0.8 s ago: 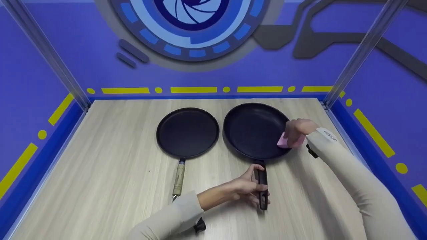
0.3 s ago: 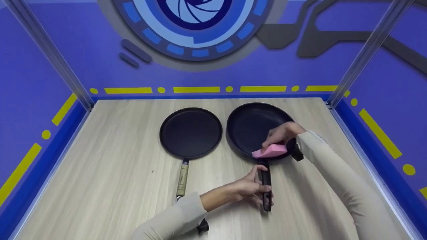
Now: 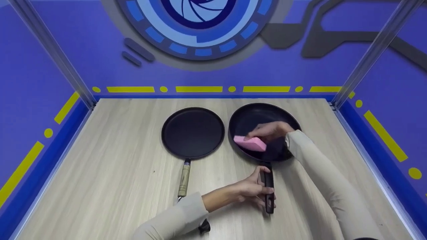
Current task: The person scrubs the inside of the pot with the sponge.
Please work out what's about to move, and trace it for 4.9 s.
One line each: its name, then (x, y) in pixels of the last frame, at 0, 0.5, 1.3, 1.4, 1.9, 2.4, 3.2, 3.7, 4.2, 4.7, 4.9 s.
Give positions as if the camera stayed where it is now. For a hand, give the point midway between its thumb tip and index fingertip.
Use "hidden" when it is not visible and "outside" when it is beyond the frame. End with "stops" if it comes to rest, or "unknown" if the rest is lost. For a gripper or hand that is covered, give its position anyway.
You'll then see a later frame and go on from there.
pink sponge: (250, 143) (252, 115) (246, 127) (245, 132) (250, 145) (255, 146) (278, 128) (295, 122) (309, 123) (316, 137) (316, 142)
right hand: (251, 144) (252, 114) (248, 134) (247, 137) (253, 151) (258, 153) (280, 131) (296, 125) (312, 127) (319, 137) (319, 141)

